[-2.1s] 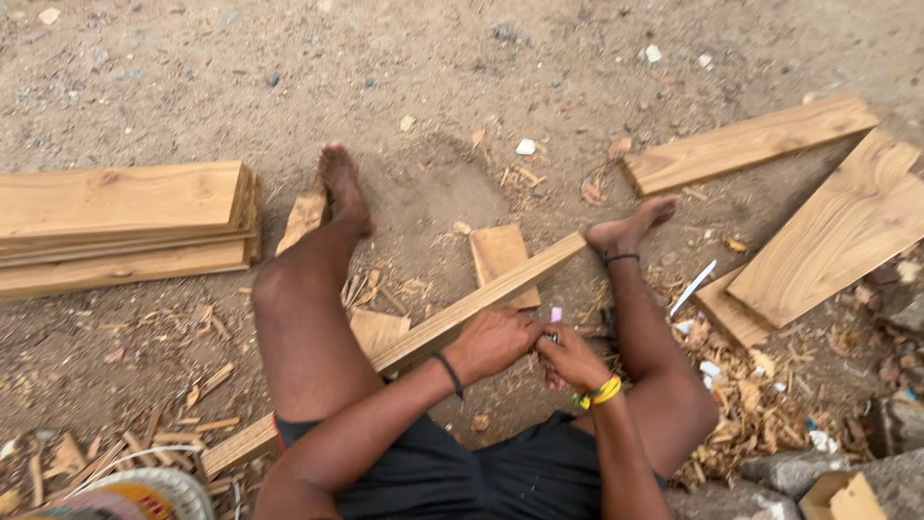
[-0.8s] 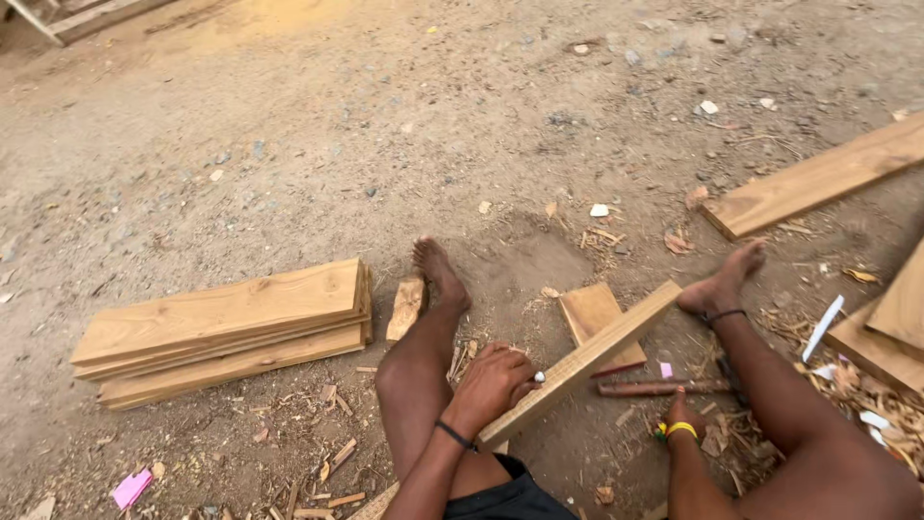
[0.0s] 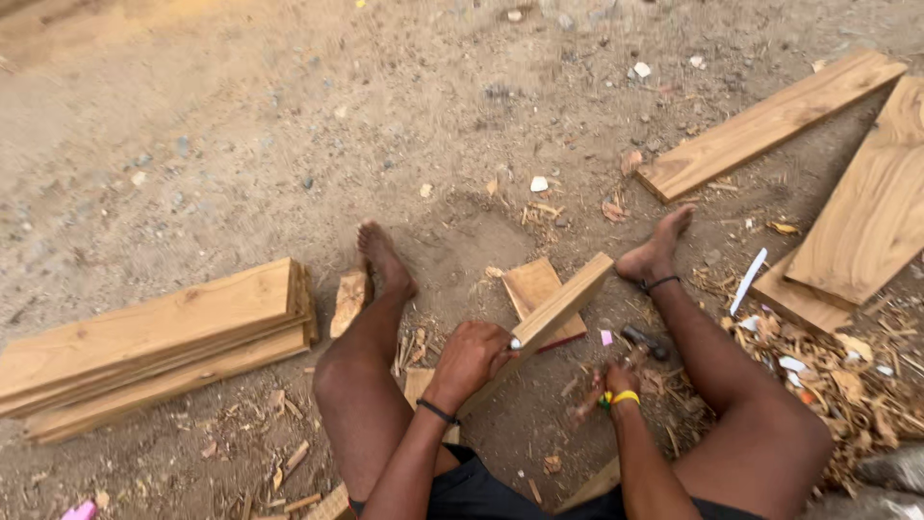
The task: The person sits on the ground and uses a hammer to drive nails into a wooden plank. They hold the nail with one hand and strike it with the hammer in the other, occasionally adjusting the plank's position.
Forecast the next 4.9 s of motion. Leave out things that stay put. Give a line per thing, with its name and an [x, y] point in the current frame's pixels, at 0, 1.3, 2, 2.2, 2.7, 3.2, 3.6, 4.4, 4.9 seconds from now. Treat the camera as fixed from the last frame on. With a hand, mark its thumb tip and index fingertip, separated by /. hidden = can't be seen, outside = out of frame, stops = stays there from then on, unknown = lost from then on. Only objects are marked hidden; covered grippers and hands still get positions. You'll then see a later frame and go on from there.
hammer with wooden handle: [618, 367] [707, 392] [657, 384] [657, 363] [591, 368] [654, 358] [721, 350] [723, 368] [606, 394]
nail-like metal punch: [513, 345] [517, 347] [533, 345] [539, 349] [545, 350] [541, 348] [547, 349] [551, 353] [553, 355]
long narrow wooden plank: [469, 393] [447, 402] stops
left hand: [517, 356]/[511, 341] [523, 356]/[523, 349] [536, 351]/[538, 344] [541, 354]/[543, 349] [544, 356]/[545, 347] [545, 353]/[546, 347] [548, 356]/[550, 349] stops
right hand: [613, 332]/[613, 346] [665, 420]/[675, 402] [632, 428]/[640, 417] [629, 413]/[637, 396] [591, 405]/[609, 385] [631, 402]/[639, 395] [655, 395]/[664, 376] [653, 408]/[659, 392] [611, 433]/[624, 419]

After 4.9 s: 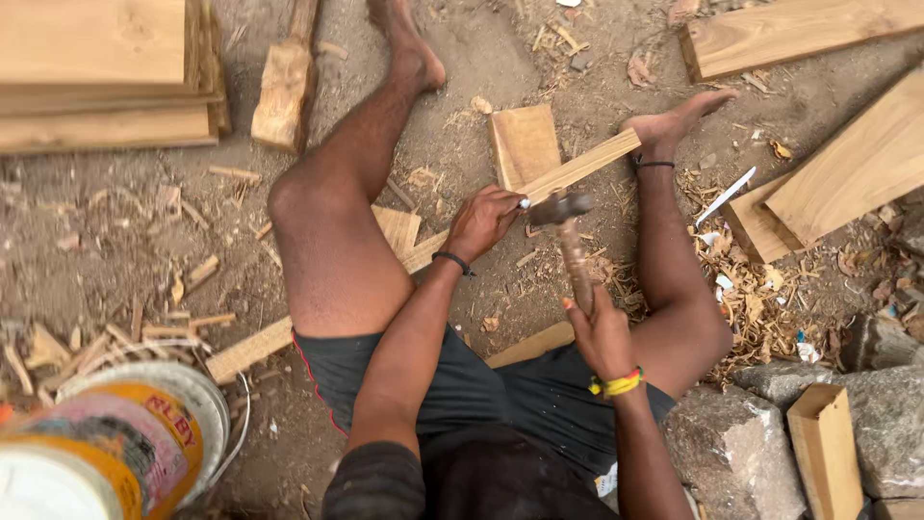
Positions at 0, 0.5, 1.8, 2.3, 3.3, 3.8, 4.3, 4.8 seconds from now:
hammer with wooden handle: [575, 263] [728, 287] [798, 289] [586, 272] [776, 284] [571, 295] [778, 275] [796, 311]
right hand: [568, 300]/[583, 289] [655, 321]/[661, 309] [721, 298]/[725, 279] [568, 311]/[578, 317] [685, 310]/[688, 298] [557, 324]/[565, 331] [679, 297]/[696, 291] [722, 305]/[787, 278]

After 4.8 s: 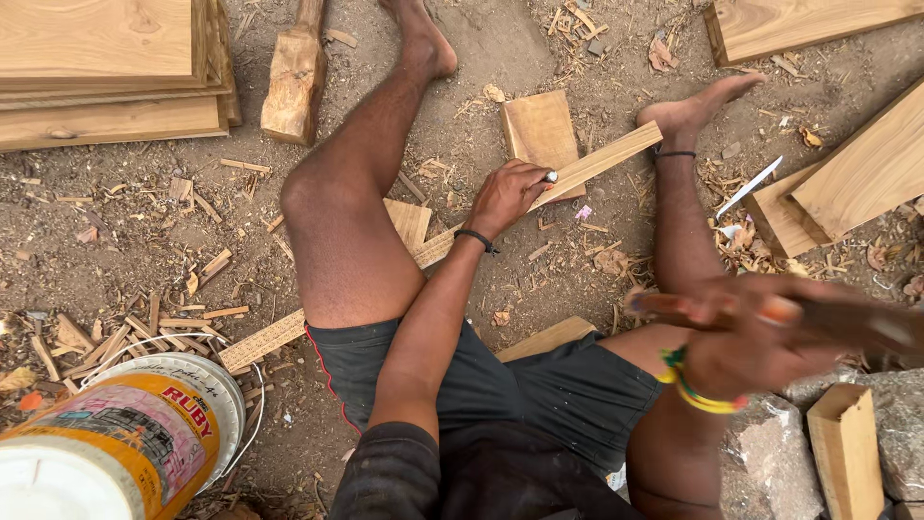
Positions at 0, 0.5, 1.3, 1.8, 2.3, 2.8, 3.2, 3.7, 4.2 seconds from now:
hammer with wooden handle: [837, 321] [631, 244] [596, 228] [837, 316] [603, 240] [731, 256] [831, 271] [661, 249] [824, 273]
right hand: [756, 310]/[830, 284] [598, 287]/[609, 272] [583, 266]/[596, 269] [731, 319]/[741, 299] [591, 282]/[613, 274] [680, 289]/[675, 290] [722, 284]/[724, 272] [627, 283]/[629, 285] [717, 293]/[714, 287]

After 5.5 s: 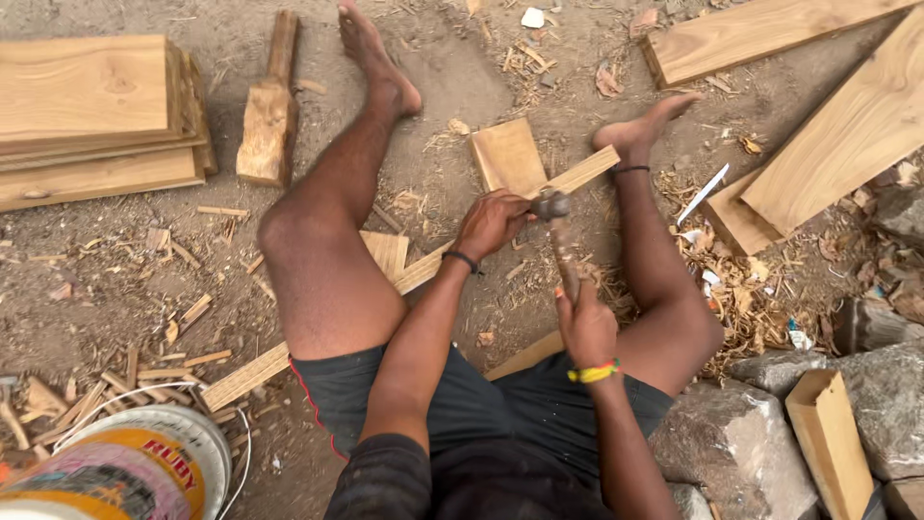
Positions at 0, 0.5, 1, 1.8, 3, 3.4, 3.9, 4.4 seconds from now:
hammer with wooden handle: [564, 260] [685, 258] [589, 235] [779, 288] [617, 242] [587, 286] [672, 273] [765, 300]
nail-like metal punch: [530, 208] [523, 185] [527, 192] [530, 199] [534, 199] [528, 195] [522, 196] [535, 192]
left hand: [524, 214]/[529, 204] [524, 197]/[528, 193] [525, 200]/[530, 189] [530, 207]/[533, 200] [529, 209]/[533, 197] [529, 200]/[531, 194] [524, 198]/[525, 189] [536, 199]/[537, 193]
right hand: [563, 288]/[579, 283] [642, 293]/[638, 292] [579, 277]/[594, 276] [696, 313]/[692, 290] [594, 284]/[610, 284] [571, 305]/[577, 316] [608, 304]/[618, 297] [662, 313]/[686, 303]

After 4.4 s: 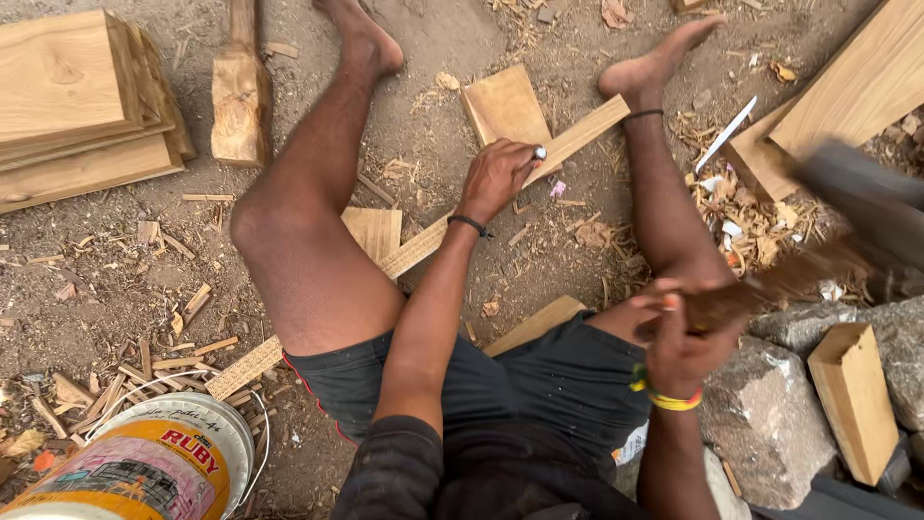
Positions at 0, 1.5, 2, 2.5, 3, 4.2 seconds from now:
hammer with wooden handle: [787, 277] [634, 227] [822, 323] [620, 225] [637, 176] [744, 207]
nail-like metal punch: [537, 156] [544, 159] [543, 167] [528, 163] [481, 130] [521, 151]
left hand: [539, 164]/[539, 157] [539, 170]/[543, 162] [542, 176]/[543, 170] [529, 171]/[531, 168] [493, 138]/[494, 133] [523, 159]/[525, 150]
right hand: [671, 292]/[698, 281] [598, 280]/[621, 276] [686, 300]/[717, 290] [591, 269]/[602, 276] [610, 203]/[619, 203] [642, 262]/[672, 253]

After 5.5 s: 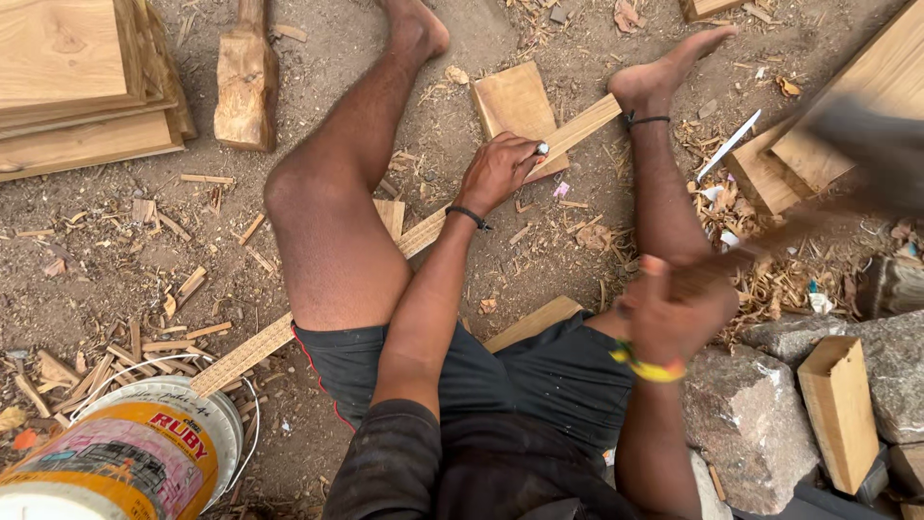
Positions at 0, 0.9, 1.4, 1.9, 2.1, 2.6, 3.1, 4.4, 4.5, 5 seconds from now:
hammer with wooden handle: [780, 234] [847, 336] [604, 247] [826, 261] [835, 257] [632, 231] [798, 247] [604, 226] [618, 230] [864, 305]
right hand: [648, 257]/[673, 264] [739, 305]/[774, 302] [586, 294]/[609, 292] [695, 284]/[722, 284] [683, 271]/[707, 273] [593, 292]/[616, 289] [670, 266]/[702, 267] [593, 279]/[614, 279] [597, 283]/[618, 286] [737, 285]/[762, 285]

